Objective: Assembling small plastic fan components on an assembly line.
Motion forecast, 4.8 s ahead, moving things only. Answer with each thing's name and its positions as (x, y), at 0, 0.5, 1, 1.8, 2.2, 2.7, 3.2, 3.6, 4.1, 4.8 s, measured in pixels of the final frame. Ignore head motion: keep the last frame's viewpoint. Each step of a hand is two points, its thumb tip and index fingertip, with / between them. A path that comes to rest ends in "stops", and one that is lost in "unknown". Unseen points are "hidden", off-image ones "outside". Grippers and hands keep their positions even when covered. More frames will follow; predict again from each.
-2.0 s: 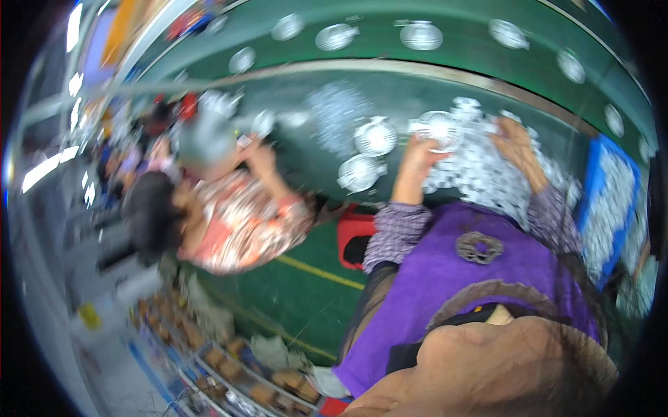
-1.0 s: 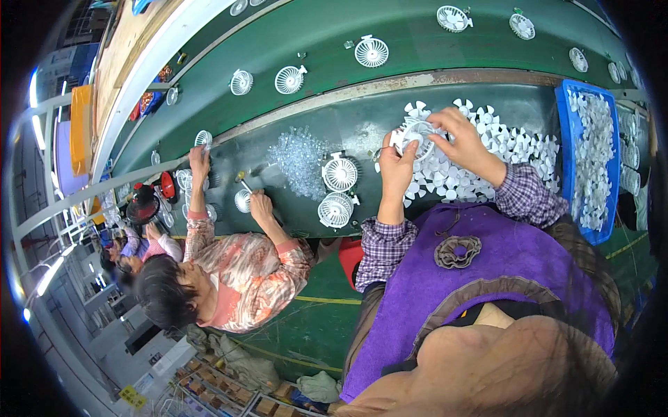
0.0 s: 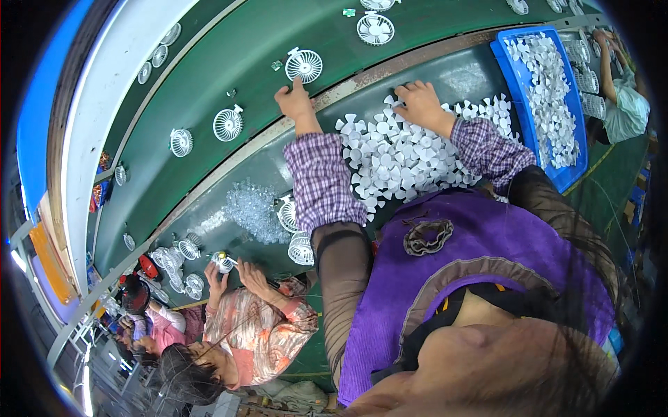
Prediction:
white round fan housing: (304, 66) (304, 119) (343, 189) (328, 178) (348, 164) (399, 27) stops
white round fan housing: (228, 124) (228, 124) (228, 124) (228, 124) (228, 124) (228, 124) (304, 145) (356, 176) (334, 164) (342, 175)
white plastic fan blade: (395, 103) (388, 107) (390, 108) (325, 195) (345, 166) (399, 27) stops
white plastic fan blade: hidden hidden hidden hidden hidden hidden hidden (387, 98) (384, 94) (333, 190)
left hand: (297, 78)/(289, 87) (318, 125)/(303, 113) (342, 183)/(333, 173) (345, 161)/(332, 150) (363, 159)/(349, 143) (260, 100)/(249, 104) (316, 158)/(295, 147) (351, 185)/(343, 174) (335, 176)/(322, 163) (347, 169)/(334, 158)
right hand: (399, 109)/(400, 96) (391, 114)/(385, 100) (398, 103)/(390, 92) (354, 167)/(342, 153) (368, 159)/(358, 141) (370, 107)/(364, 100) (371, 119)/(371, 113) (403, 104)/(392, 97) (394, 95)/(388, 80) (358, 163)/(345, 145)

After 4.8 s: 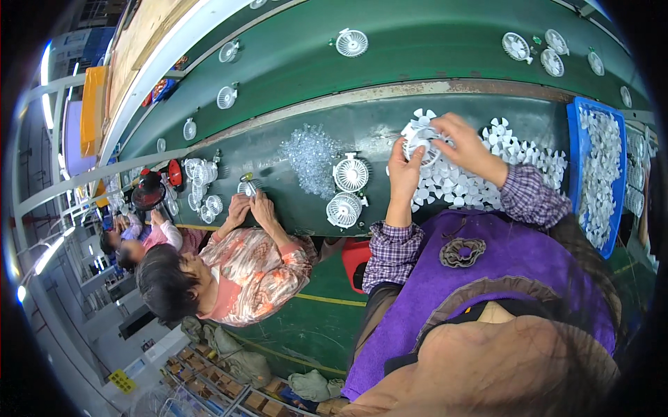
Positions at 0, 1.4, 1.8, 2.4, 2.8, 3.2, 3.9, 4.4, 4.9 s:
white round fan housing: (421, 146) (480, 43) stops
white round fan housing: (352, 43) (385, 51) (406, 154) (396, 158) (412, 154) (434, 155) (516, 63) stops
white round fan housing: (351, 174) (351, 174) (351, 174) (351, 174) (351, 174) (351, 174) (351, 174) (357, 176) (403, 153)
white plastic fan blade: (421, 143) (480, 43) stops
white plastic fan blade: hidden hidden hidden (409, 150) (418, 146) (440, 153) (473, 58) stops
left hand: (423, 148)/(414, 135) (391, 65)/(378, 62) (416, 144)/(414, 136) (402, 171)/(396, 150) (420, 153)/(412, 143) (433, 157)/(428, 146) (348, 177)/(332, 183) (349, 179)/(348, 177) (404, 156)/(398, 145)
right hand: (436, 145)/(433, 124) (431, 126)/(421, 120) (431, 131)/(426, 121) (416, 162)/(412, 143) (431, 159)/(425, 140) (442, 156)/(439, 138) (481, 98)/(478, 99) (469, 123)/(470, 123) (458, 124)/(453, 112)

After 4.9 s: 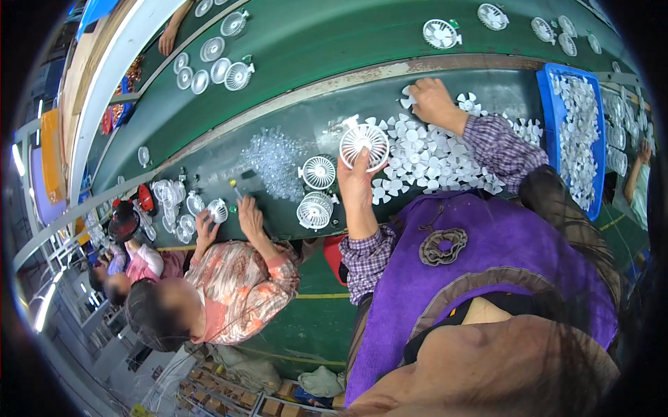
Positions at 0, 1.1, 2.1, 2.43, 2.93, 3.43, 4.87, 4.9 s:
white round fan housing: (364, 146) (383, 146) (484, 22) stops
white round fan housing: (239, 76) (239, 76) (272, 67) (330, 101) (367, 170) (375, 141) (428, 12) (428, 12)
white plastic fan blade: (409, 98) (382, 145) (484, 22) stops
white plastic fan blade: hidden hidden hidden hidden hidden (434, 140) (442, 16) (442, 16)
left hand: (366, 149)/(357, 138) (384, 146)/(376, 135) (279, 76)/(275, 74) (338, 112)/(328, 99) (363, 172)/(358, 162) (376, 156)/(366, 135) (384, 146)/(385, 143) (390, 148)/(391, 146)
right hand: (419, 104)/(412, 93) (393, 140)/(390, 127) (422, 100)/(429, 103) (424, 98)/(430, 98) (449, 140)/(444, 132) (431, 143)/(427, 124) (419, 68)/(423, 65) (421, 72)/(424, 72)

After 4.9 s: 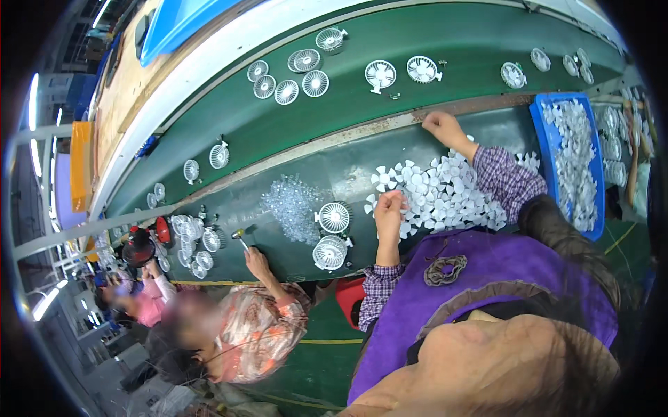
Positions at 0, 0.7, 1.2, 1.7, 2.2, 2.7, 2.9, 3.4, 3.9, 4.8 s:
white round fan housing: (331, 40) (323, 42) (344, 101) (349, 239) (373, 226) (363, 211) (381, 206) (412, 205) (373, 226) (393, 212)
white plastic fan blade: hidden hidden hidden hidden hidden hidden (416, 165) (408, 197) (387, 206) (396, 207)
left hand: (398, 195)/(399, 193) (412, 187)/(404, 181) (387, 232)/(382, 228) (403, 224)/(389, 215) (372, 221)/(364, 214) (346, 212)/(345, 193) (359, 202)/(356, 185) (393, 205)/(381, 176) (402, 191)/(389, 181) (403, 204)/(394, 191)
right hand: (425, 124)/(427, 123) (350, 40)/(345, 28) (389, 82)/(389, 74) (406, 197)/(406, 191) (424, 184)/(417, 176) (429, 181)/(417, 176) (427, 178)/(417, 172) (405, 198)/(398, 181) (407, 200)/(399, 185) (408, 205)/(403, 190)

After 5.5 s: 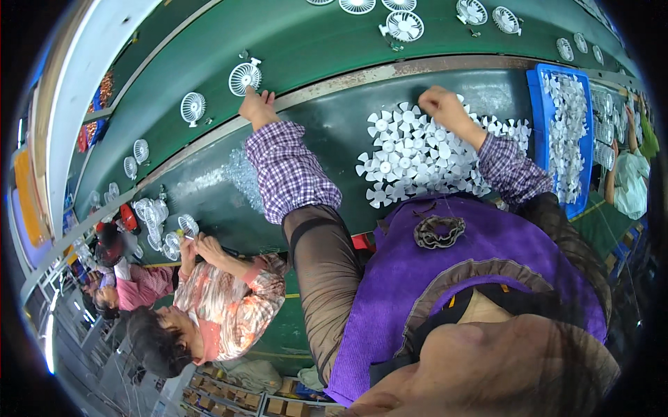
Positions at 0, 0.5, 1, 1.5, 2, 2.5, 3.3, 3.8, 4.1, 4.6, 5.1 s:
white round fan housing: (245, 78) (299, 127) (349, 207) (343, 192) (360, 211) (367, 74) (488, 42) stops
white round fan housing: (193, 107) (193, 107) (193, 107) (193, 107) (193, 107) (193, 107) (255, 73) (353, 186) (369, 189) (386, 174) (441, 29)
white plastic fan blade: hidden (379, 127) (379, 118) (359, 213) (357, 235) (368, 78) (398, 45) stops
white plastic fan blade: hidden hidden hidden hidden hidden hidden (408, 118) (401, 114) (371, 180) (385, 167) (441, 29)
left hand: (249, 86)/(254, 91) (290, 133)/(290, 115) (342, 190)/(341, 180) (348, 183)/(333, 161) (364, 173)/(350, 159) (303, 105)/(302, 100) (259, 83)/(266, 79) (359, 174)/(350, 154) (373, 183)/(362, 158) (386, 168)/(373, 154) (304, 183)/(297, 185)
right hand: (425, 104)/(423, 102) (389, 129)/(377, 125) (387, 102)/(376, 92) (371, 166)/(360, 149) (377, 172)/(365, 146) (385, 81)/(384, 68) (417, 125)/(411, 112) (410, 123)/(404, 106) (382, 180)/(373, 163) (396, 171)/(387, 142) (396, 73)/(396, 64)

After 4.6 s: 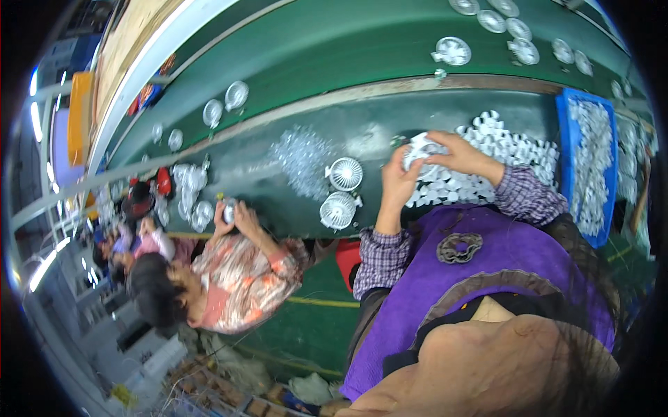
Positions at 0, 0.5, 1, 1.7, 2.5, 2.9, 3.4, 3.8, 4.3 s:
white round fan housing: (421, 156) (473, 44) stops
white round fan housing: (345, 173) (345, 173) (345, 173) (439, 182) (425, 151) (430, 144) (436, 159) (421, 118) (433, 51)
white plastic fan blade: (421, 154) (473, 44) stops
white plastic fan blade: hidden hidden hidden hidden (479, 117) (433, 146) (436, 158) (421, 117) (433, 51)
left hand: (421, 161)/(411, 149) (344, 168)/(337, 170) (331, 187)/(327, 186) (425, 177)/(427, 171) (417, 155)/(411, 144) (425, 162)/(420, 141) (435, 165)/(428, 153) (394, 184)/(394, 183) (337, 228)/(344, 228)
right hand: (430, 163)/(423, 137) (436, 83)/(437, 77) (469, 109)/(467, 111) (451, 180)/(445, 173) (483, 129)/(478, 119) (436, 161)/(433, 142) (444, 165)/(438, 147) (429, 122)/(424, 116) (485, 124)/(483, 126)

